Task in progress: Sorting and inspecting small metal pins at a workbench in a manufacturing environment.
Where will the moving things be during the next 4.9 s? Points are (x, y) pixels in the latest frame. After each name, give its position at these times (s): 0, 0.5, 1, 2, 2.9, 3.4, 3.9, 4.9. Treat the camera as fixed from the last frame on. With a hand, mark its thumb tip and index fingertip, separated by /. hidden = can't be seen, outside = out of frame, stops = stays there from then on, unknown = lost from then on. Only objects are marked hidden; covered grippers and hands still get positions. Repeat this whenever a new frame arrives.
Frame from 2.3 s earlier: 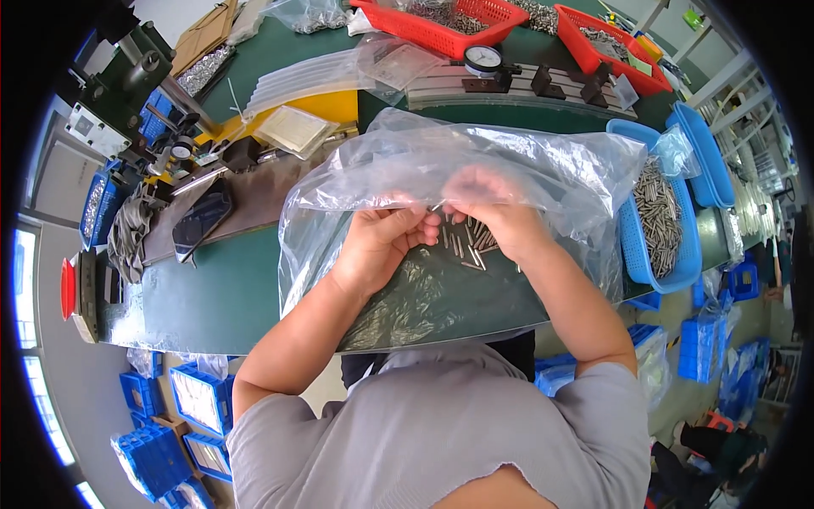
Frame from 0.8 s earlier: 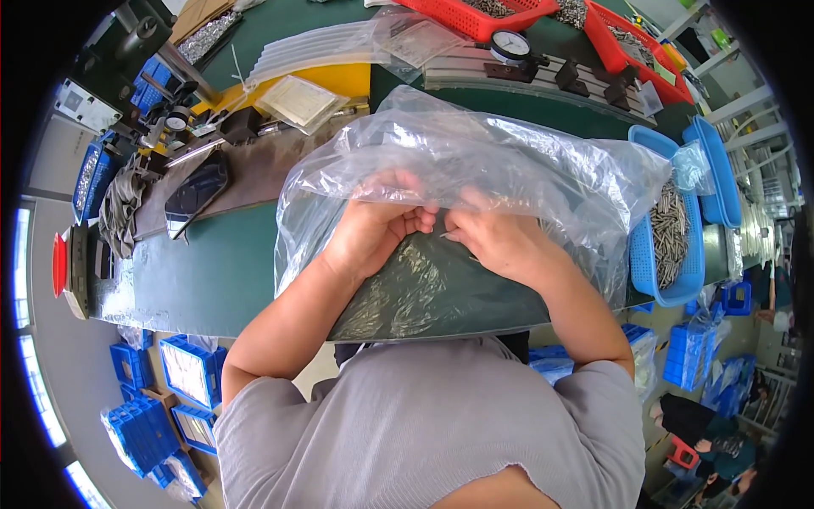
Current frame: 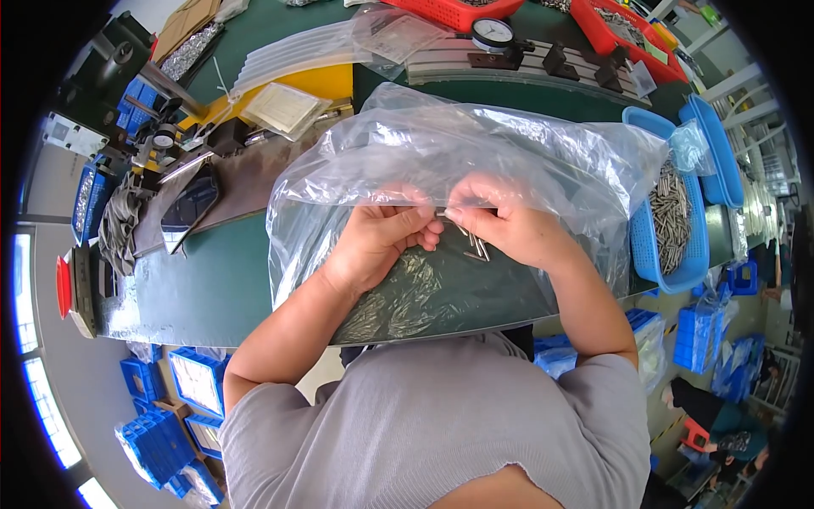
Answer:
small metal pin: hidden hidden hidden (441, 233) (441, 233) (441, 233) (441, 233) (445, 210)
left hand: (424, 209)/(430, 205) (431, 214)/(439, 213) (420, 204)/(430, 203) (410, 192)/(412, 188) (417, 197)/(423, 192) (418, 202)/(425, 200) (408, 189)/(412, 188) (407, 192)/(411, 187)
right hand: (456, 217)/(455, 211) (444, 223)/(450, 215) (456, 197)/(456, 202) (487, 167)/(470, 163) (455, 186)/(454, 179) (443, 210)/(443, 201) (487, 163)/(475, 164) (460, 216)/(461, 209)

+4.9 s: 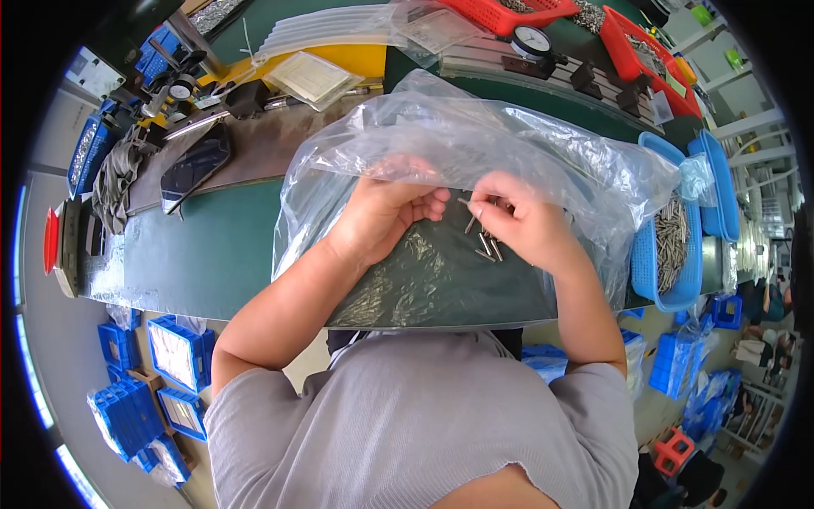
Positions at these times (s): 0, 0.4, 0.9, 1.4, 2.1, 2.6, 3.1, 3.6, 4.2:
small metal pin: (471, 224) hidden hidden hidden (459, 186) (456, 188) hidden hidden hidden
left hand: (431, 179)/(434, 175) (449, 197)/(453, 199) (442, 188)/(449, 189) (421, 168)/(423, 164) (438, 183)/(447, 186) (440, 185)/(450, 190) (429, 177)/(435, 178) (431, 178)/(436, 180) (440, 186)/(450, 188)
right hand: (477, 211)/(479, 205) (471, 213)/(474, 203) (472, 192)/(477, 186) (449, 203)/(450, 187) (474, 176)/(470, 171) (457, 194)/(457, 186) (501, 167)/(493, 162) (468, 196)/(468, 178) (480, 177)/(473, 173)

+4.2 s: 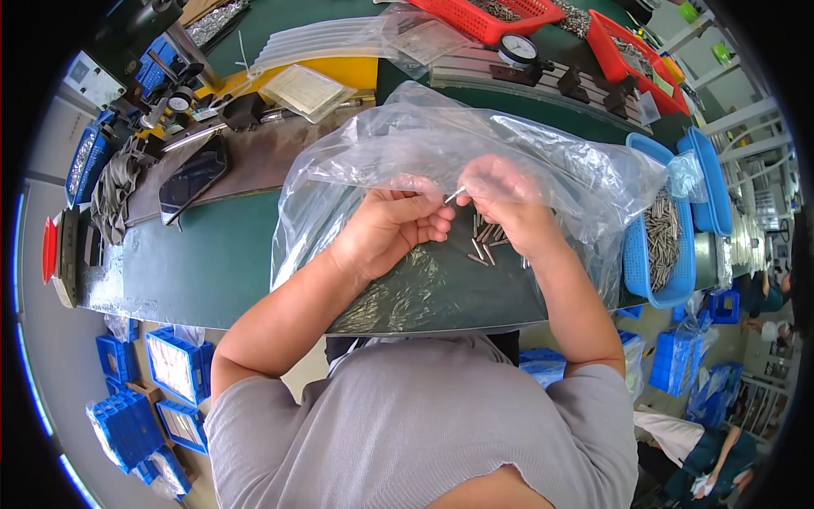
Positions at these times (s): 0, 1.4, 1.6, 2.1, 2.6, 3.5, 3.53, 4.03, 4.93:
small metal ring gauge: (444, 201) hidden hidden hidden hidden (439, 184) (437, 187) (436, 188) (436, 178)
pile of small metal pins: (487, 237) (487, 237) (487, 237) (487, 237) (487, 237) (487, 237) (487, 237) (487, 237) (504, 226)
small metal pin: hidden hidden (466, 189) (448, 199) hidden hidden hidden hidden hidden
left hand: (432, 194)/(442, 195) (415, 179)/(422, 179) (422, 185)/(428, 186) (432, 197)/(443, 201) (424, 194)/(431, 195) (423, 189)/(429, 191) (425, 189)/(433, 191) (422, 181)/(426, 177) (431, 179)/(431, 176)
right hand: (471, 184)/(464, 180) (461, 194)/(463, 179) (472, 193)/(472, 184) (453, 206)/(454, 202) (450, 201)/(453, 199) (678, 221)/(679, 208) (684, 221)/(685, 209) (490, 221)/(498, 176) (546, 218)/(553, 190)

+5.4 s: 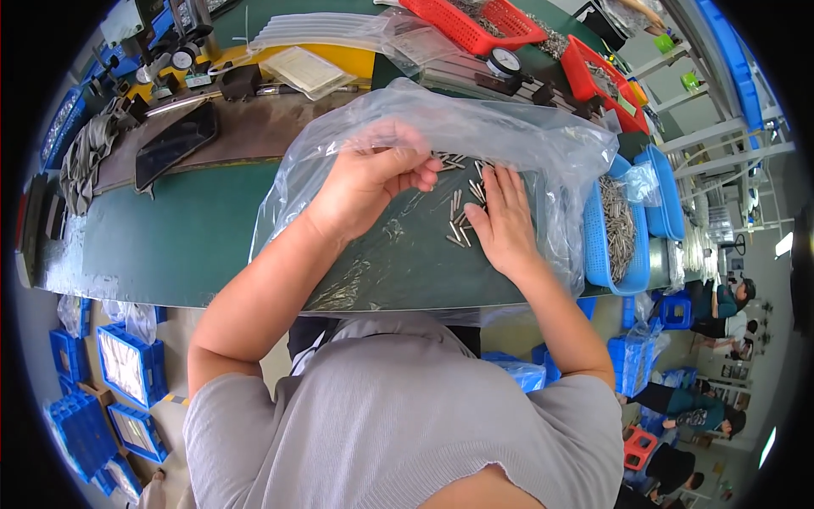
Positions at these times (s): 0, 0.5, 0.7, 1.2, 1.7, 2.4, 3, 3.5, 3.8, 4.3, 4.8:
large clear plastic bag: (435, 191) (435, 191) (435, 191) (433, 195) (430, 191) (444, 208) (450, 202) (450, 202) (455, 196) (449, 193) (449, 193)
small metal ring gauge: (431, 153) (428, 151) (426, 152) (423, 153) (415, 139) (440, 137) (433, 147) (431, 143) (415, 117) (433, 157) (431, 179)
pile of small metal pins: (468, 204) (458, 172) (446, 167) stops
small metal pin: hidden hidden hidden hidden hidden (544, 189) (517, 189) (485, 189) (480, 183) (470, 172) (444, 179)
left hand: (418, 147)/(422, 147) (413, 143)/(418, 146) (411, 144)/(415, 149) (413, 147)/(415, 151) (403, 133)/(406, 137) (426, 128)/(432, 133) (419, 137)/(424, 143) (421, 136)/(424, 139) (405, 115)/(411, 119) (423, 149)/(426, 153) (426, 171)/(427, 176)
right hand: (470, 206)/(492, 172) (425, 189)/(445, 146) (479, 184)/(487, 154) (500, 218)/(512, 227) (514, 162)/(516, 184) (561, 206)/(564, 187) (549, 195)/(548, 190) (499, 209)/(495, 195) (531, 204)/(526, 194) (481, 173)/(479, 164) (459, 180)/(460, 176)

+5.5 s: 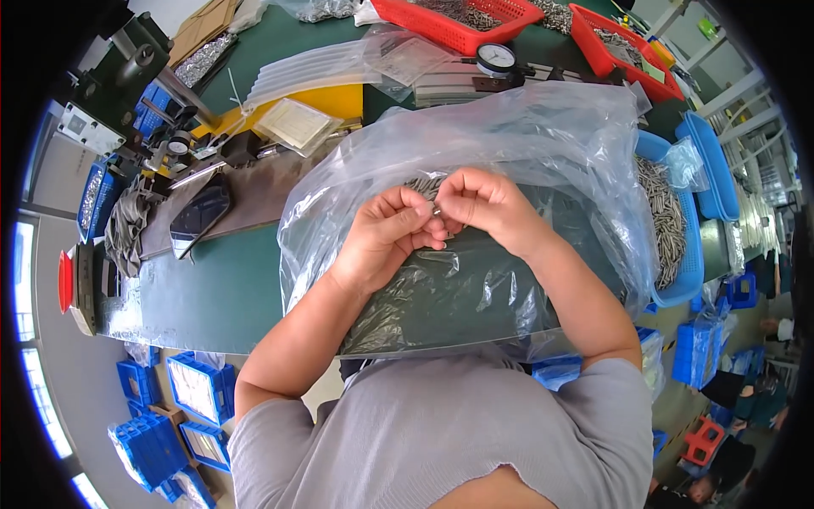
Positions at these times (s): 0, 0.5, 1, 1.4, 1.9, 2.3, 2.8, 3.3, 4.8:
small metal ring gauge: (432, 210) (421, 199) (410, 188) (414, 194) (432, 214) (436, 217) (409, 194) (414, 198) hidden
small metal pin: (438, 211) (472, 191) hidden hidden hidden hidden hidden hidden hidden
right hand: (449, 197)/(444, 206) (478, 180)/(467, 187) (444, 232)/(443, 224) (454, 222)/(458, 216) (454, 211)/(460, 210) (439, 223)/(446, 221) (464, 197)/(458, 199) (451, 222)/(452, 212) (403, 221)/(416, 214)

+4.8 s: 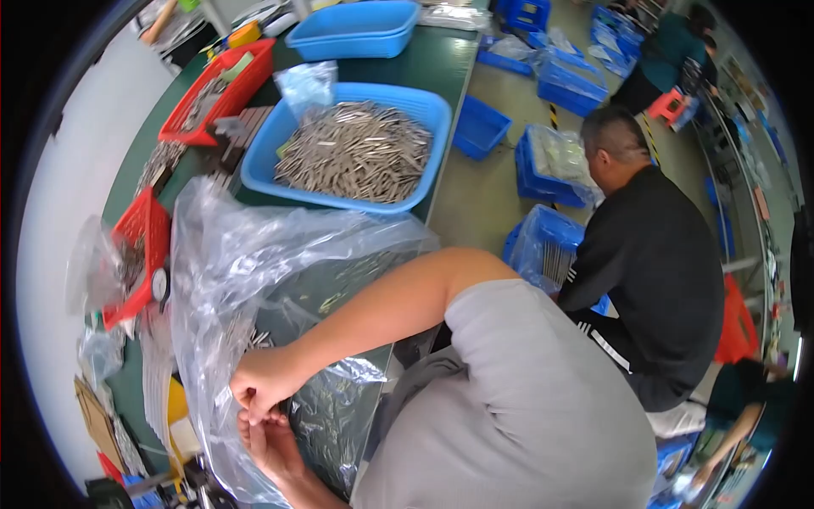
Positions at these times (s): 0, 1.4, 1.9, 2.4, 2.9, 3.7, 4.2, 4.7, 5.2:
small metal ring gauge: hidden hidden (260, 389) (263, 400) (242, 404) (245, 406) (261, 397) stops
small metal pin: hidden (257, 359) (258, 373) (264, 395) (257, 367) hidden hidden hidden hidden
left hand: (251, 426)/(249, 411) (252, 386)/(255, 384) (254, 394)/(257, 390) (257, 405)/(261, 401) (238, 410)/(242, 408) (239, 411)/(243, 409) (254, 404)/(256, 398) stops
right hand: (259, 423)/(260, 408) (242, 351)/(246, 351) (250, 366)/(250, 363) (264, 396)/(266, 389) (236, 356)/(241, 364) (286, 384)/(278, 379) (244, 374)/(248, 372) (259, 394)/(261, 389) (256, 387)/(259, 387)

